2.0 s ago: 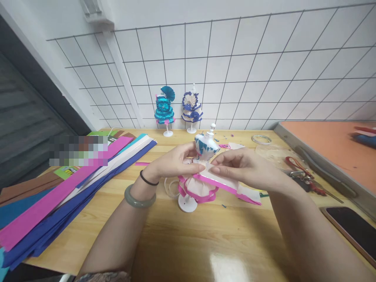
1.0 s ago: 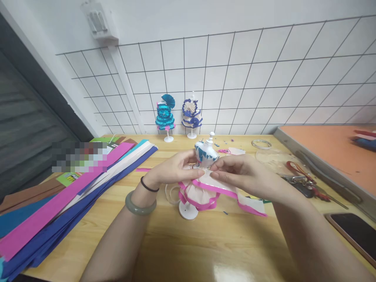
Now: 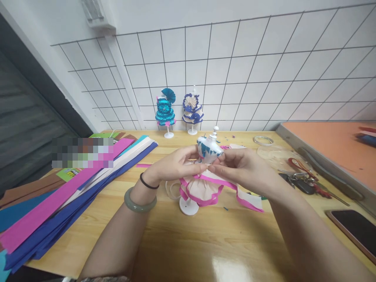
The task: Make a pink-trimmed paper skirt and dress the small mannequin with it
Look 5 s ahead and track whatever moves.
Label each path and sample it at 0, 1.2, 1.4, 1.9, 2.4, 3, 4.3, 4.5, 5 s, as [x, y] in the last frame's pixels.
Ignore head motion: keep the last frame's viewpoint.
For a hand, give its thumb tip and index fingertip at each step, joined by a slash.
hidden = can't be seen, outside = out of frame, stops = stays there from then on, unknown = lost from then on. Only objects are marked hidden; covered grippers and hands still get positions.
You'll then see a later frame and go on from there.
small white mannequin with teal bodice: [203, 164] [197, 165] [196, 165] [195, 160] [203, 165] [206, 164] [206, 161] stops
pink-trimmed white paper skirt strip: [216, 178] [203, 165] [201, 163] [201, 161] [213, 177] [217, 178] [217, 174] stops
left hand: [210, 169]/[214, 159] [205, 154]/[198, 149] [203, 150]/[196, 146] [200, 151]/[197, 144] [207, 166]/[211, 151] [210, 164]/[209, 156] [210, 162]/[214, 146] [210, 163]/[214, 148] [213, 161]/[217, 145]
right hand: [209, 170]/[216, 174] [212, 168]/[206, 171] [213, 169]/[207, 172] [215, 170]/[207, 171] [211, 169]/[213, 169] [211, 167]/[225, 176] [217, 168]/[221, 177] [218, 167]/[220, 175] [215, 165]/[217, 172]

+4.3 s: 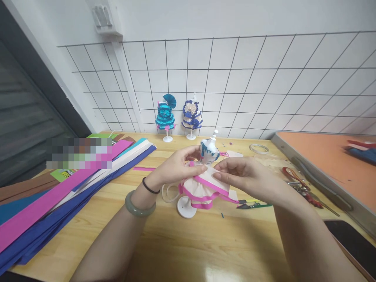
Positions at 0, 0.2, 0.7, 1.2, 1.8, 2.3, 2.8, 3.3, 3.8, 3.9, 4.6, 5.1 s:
pink-trimmed white paper skirt strip: [214, 180] [215, 182] [215, 179] [215, 178] [215, 179] [214, 178] [215, 178] [214, 179] [203, 171] [202, 171] [205, 175] [208, 179]
left hand: [208, 169]/[212, 152] [208, 169]/[212, 155] [211, 168]/[214, 152] [210, 167]/[213, 152] [209, 167]/[214, 154] [210, 168]/[214, 154] [209, 167]/[216, 155] [213, 169]/[213, 156] [207, 156]/[202, 152] [206, 156]/[202, 152] [204, 161]/[200, 141] [203, 167]/[197, 129]
right hand: [214, 174]/[218, 183] [215, 173]/[217, 182] [213, 172]/[214, 178] [213, 172]/[215, 178] [213, 173]/[211, 180] [212, 171]/[213, 178] [213, 169]/[216, 177] [210, 172]/[220, 178] [209, 175]/[204, 167] [208, 173]/[203, 172] [219, 166]/[216, 167] [209, 174]/[216, 180]

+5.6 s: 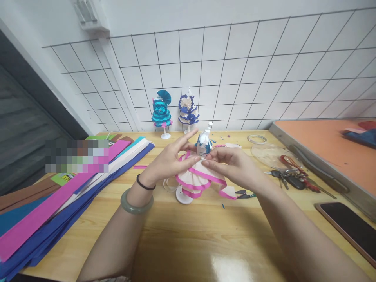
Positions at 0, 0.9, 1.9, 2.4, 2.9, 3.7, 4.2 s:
small white mannequin with teal bodice: [200, 158] [197, 157] [197, 157] [198, 158] [198, 158] [192, 157] [191, 156]
pink-trimmed white paper skirt strip: [207, 171] [204, 169] [205, 171] [202, 170] [201, 168] [195, 160] [194, 160]
thin pink paper strip: [140, 167] [140, 167] [140, 167] [143, 160] [147, 156] [148, 151] [148, 151]
left hand: [199, 161]/[197, 130] [198, 158]/[198, 134] [198, 163]/[203, 135] [199, 163]/[205, 135] [200, 160]/[207, 136] [200, 150]/[196, 135] [197, 151]/[198, 144]
right hand: [203, 163]/[207, 167] [205, 162]/[205, 169] [205, 165]/[205, 172] [203, 162]/[206, 168] [204, 160]/[209, 168] [202, 162]/[197, 161] [201, 166]/[197, 171]

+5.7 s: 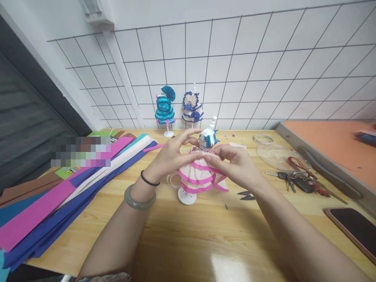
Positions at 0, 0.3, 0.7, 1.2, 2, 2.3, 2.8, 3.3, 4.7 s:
left hand: [205, 156]/[204, 131] [205, 156]/[201, 143] [201, 154]/[200, 144] [206, 156]/[202, 147] [204, 155]/[200, 149] [203, 155]/[200, 148] [201, 156]/[201, 148] [201, 155]/[201, 150] [204, 155]/[203, 151]

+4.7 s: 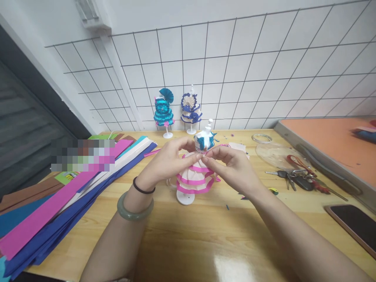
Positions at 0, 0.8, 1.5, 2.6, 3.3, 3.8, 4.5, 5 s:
pink-trimmed white paper skirt strip: [203, 166] [203, 166] [206, 167] [204, 165] [204, 165] [204, 160] [199, 157] [205, 160]
left hand: [204, 155]/[202, 152] [201, 156]/[203, 149] [202, 156]/[204, 147] [202, 156]/[206, 148] [208, 156]/[208, 148] [202, 150]/[200, 146] [201, 146]/[197, 146] [202, 150]/[204, 144]
right hand: [203, 157]/[205, 162] [205, 159]/[211, 161] [206, 162]/[206, 167] [206, 157]/[211, 161] [206, 157]/[212, 160] [209, 155]/[210, 152] [206, 167]/[200, 171] [218, 150]/[214, 147]

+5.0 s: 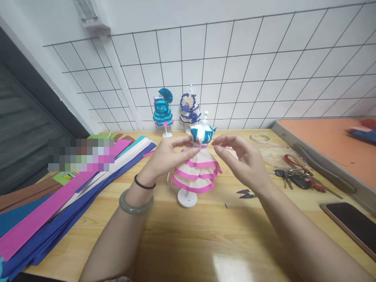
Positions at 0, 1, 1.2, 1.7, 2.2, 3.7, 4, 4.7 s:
small white mannequin with teal bodice: [198, 154] [200, 161] [201, 162] [198, 159] [199, 160] [201, 151] stops
pink-trimmed white paper skirt strip: [204, 159] [205, 171] [208, 174] [212, 172] [209, 170] [202, 161] stops
left hand: [201, 149]/[203, 144] [201, 161]/[207, 155] [201, 162]/[207, 156] [200, 159]/[207, 150] [200, 159]/[206, 154] [203, 153]/[203, 140] stops
right hand: [217, 150]/[213, 146] [210, 166]/[211, 169] [210, 174]/[216, 173] [205, 171]/[212, 170] [200, 161]/[215, 173] [209, 160]/[204, 163] [209, 160]/[203, 162] [209, 156]/[210, 161]

